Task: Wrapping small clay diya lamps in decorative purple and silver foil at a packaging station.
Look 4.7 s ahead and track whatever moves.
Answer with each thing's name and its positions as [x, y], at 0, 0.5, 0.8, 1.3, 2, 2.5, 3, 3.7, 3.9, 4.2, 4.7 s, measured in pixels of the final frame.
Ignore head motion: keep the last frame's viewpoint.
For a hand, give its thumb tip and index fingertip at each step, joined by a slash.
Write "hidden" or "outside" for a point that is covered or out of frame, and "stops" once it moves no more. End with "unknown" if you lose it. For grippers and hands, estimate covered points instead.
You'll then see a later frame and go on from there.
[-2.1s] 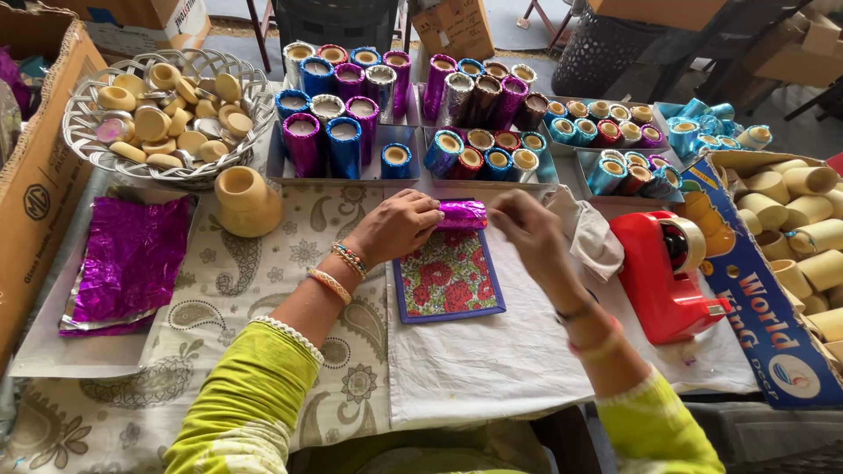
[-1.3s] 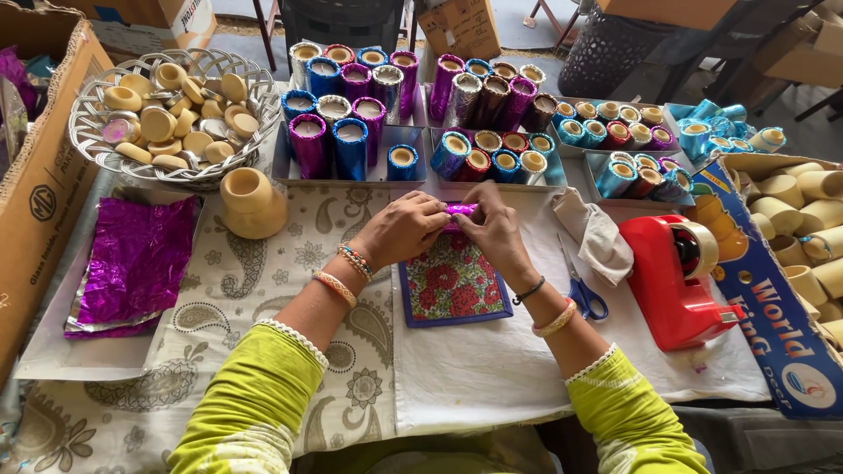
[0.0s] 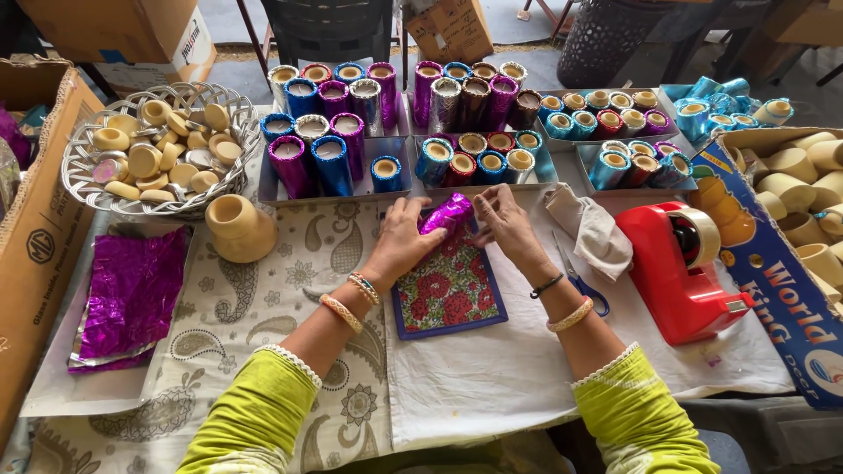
left hand: [443, 232]/[428, 200] [450, 228]/[431, 191] [451, 233]/[436, 199] [447, 225]/[435, 204] [440, 225]/[434, 212] [445, 223]/[430, 190] [441, 222]/[433, 197] [445, 227]/[449, 198] [444, 222]/[444, 201] [447, 225]/[450, 203] [447, 227]/[442, 202]
right hand: [479, 198]/[482, 199] [451, 221]/[466, 191] [452, 226]/[461, 197] [453, 228]/[458, 219] [453, 236]/[455, 222] [451, 223]/[456, 203] [449, 224]/[451, 216] [457, 219]/[449, 194] [453, 220]/[446, 199] [451, 223]/[439, 201] [452, 227]/[451, 219]

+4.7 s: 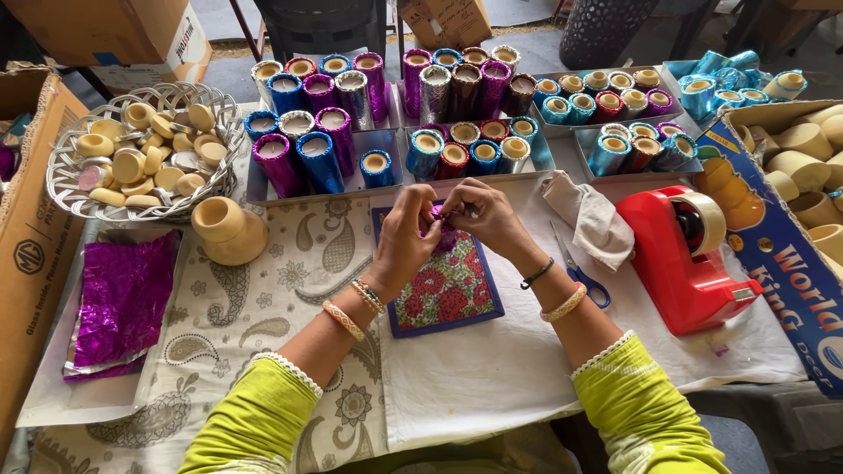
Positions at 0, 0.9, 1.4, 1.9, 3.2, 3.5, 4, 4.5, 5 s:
strip of clear tape: hidden hidden hidden hidden [731, 266] [729, 272] [742, 304] [719, 327] hidden
left hand: [441, 221]/[434, 196] [439, 239]/[444, 211] [441, 238]/[447, 215] [440, 238]/[443, 224] [435, 244]/[440, 225] [435, 243]/[441, 224] [436, 245]/[444, 225] stops
right hand: [447, 221]/[445, 212] [459, 238]/[444, 223] [470, 215]/[469, 212] [479, 205]/[485, 202] [760, 280]/[753, 278] [753, 288]/[754, 286] [756, 309]/[760, 308] [716, 332]/[718, 333] [477, 214]/[475, 213]

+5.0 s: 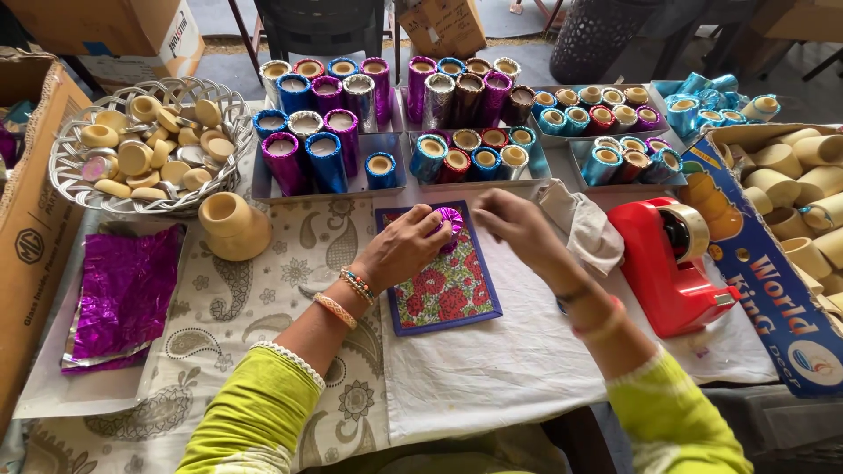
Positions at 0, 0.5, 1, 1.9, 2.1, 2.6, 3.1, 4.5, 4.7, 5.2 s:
purple foil-wrapped cylindrical lamp: [448, 226] [446, 226] [446, 227] [442, 225] [446, 225] [426, 205] [441, 218] [440, 228] [440, 224] [443, 219]
left hand: [441, 246]/[450, 227] [440, 248]/[444, 234] [445, 242]/[443, 219] [447, 240]/[445, 204] [453, 244]/[453, 214] [402, 191]/[407, 195] [421, 222]/[429, 188] [444, 255]/[431, 169] [445, 253]/[431, 167] [434, 243]/[425, 170]
right hand: [477, 215]/[475, 214] [446, 215]/[451, 207] [447, 218]/[459, 191] [466, 197]/[459, 200] [465, 198]/[460, 202] [450, 233]/[446, 182] [456, 240]/[445, 192] [448, 232]/[451, 216] [446, 223]/[452, 211] [457, 246]/[448, 180]

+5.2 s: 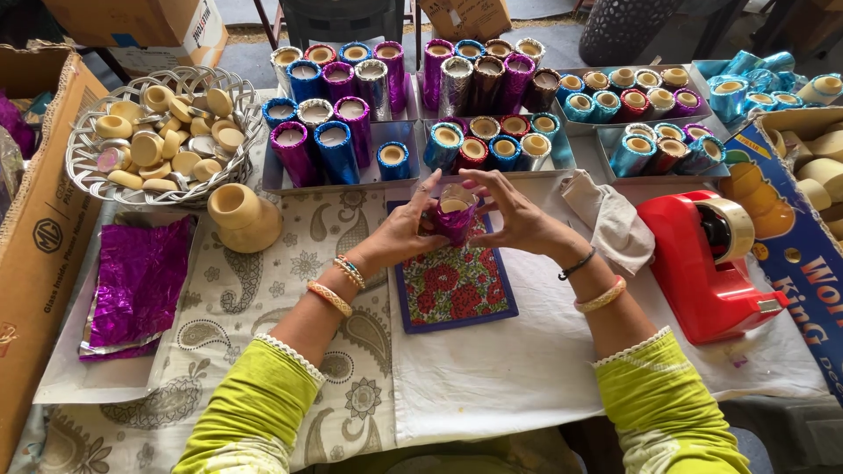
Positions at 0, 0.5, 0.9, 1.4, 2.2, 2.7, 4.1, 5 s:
left hand: [446, 240]/[437, 166] [448, 237]/[435, 164] [446, 236]/[435, 166] [449, 244]/[448, 173] [452, 218]/[453, 180] [452, 220]/[446, 203] [447, 235]/[448, 220] [452, 241]/[453, 219]
right hand: [469, 244]/[460, 176] [462, 252]/[458, 178] [457, 247]/[450, 194] [462, 246]/[457, 170] [460, 224]/[461, 204] [464, 216]/[466, 206] [463, 237]/[461, 222] [469, 234]/[465, 219]

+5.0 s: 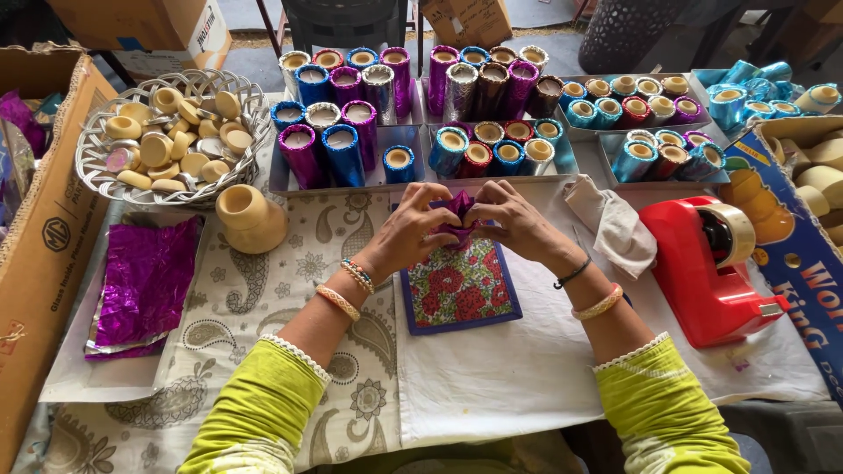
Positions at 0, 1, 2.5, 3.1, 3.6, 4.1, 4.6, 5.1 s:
strip of clear tape: hidden hidden hidden hidden [755, 266] [760, 291] [762, 316] hidden
right hand: [471, 237]/[468, 222] [472, 239]/[467, 221] [568, 224]/[570, 199] [776, 288]/[771, 282] [791, 290]/[784, 287] [786, 314]/[809, 312] [775, 324]/[774, 321] [766, 327]/[769, 332]

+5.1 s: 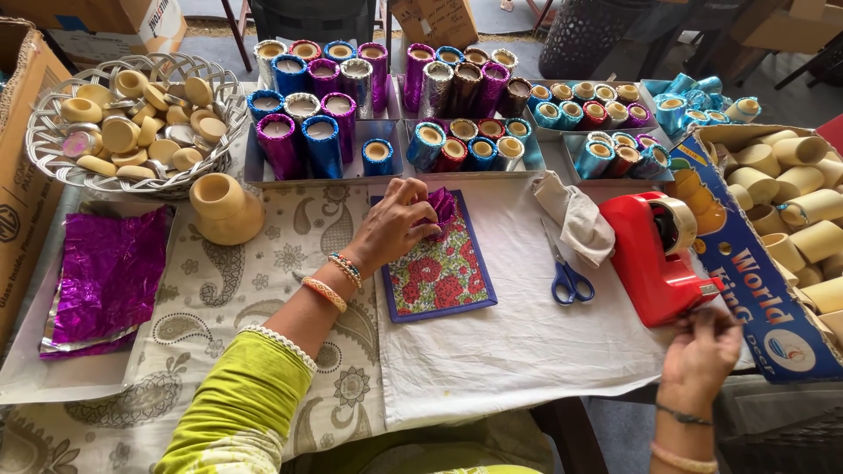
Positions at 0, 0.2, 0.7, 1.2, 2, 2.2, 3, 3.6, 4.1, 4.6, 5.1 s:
left hand: [440, 234]/[431, 221] [441, 233]/[431, 220] [441, 234]/[431, 219] [440, 229]/[433, 209] [440, 230]/[434, 204] [439, 231]/[435, 204] [440, 230]/[426, 209] [439, 230]/[429, 209] [425, 208]/[419, 182] [430, 218]/[437, 201] [439, 231]/[433, 206]
right hand: [710, 305]/[713, 309] [682, 316]/[688, 319] [455, 215]/[462, 202] [439, 213]/[445, 198] [437, 215]/[439, 199] [434, 214]/[436, 198] [445, 225]/[443, 213] [448, 227]/[445, 211] [446, 230]/[445, 219] [443, 230]/[443, 219] [458, 204]/[453, 193]

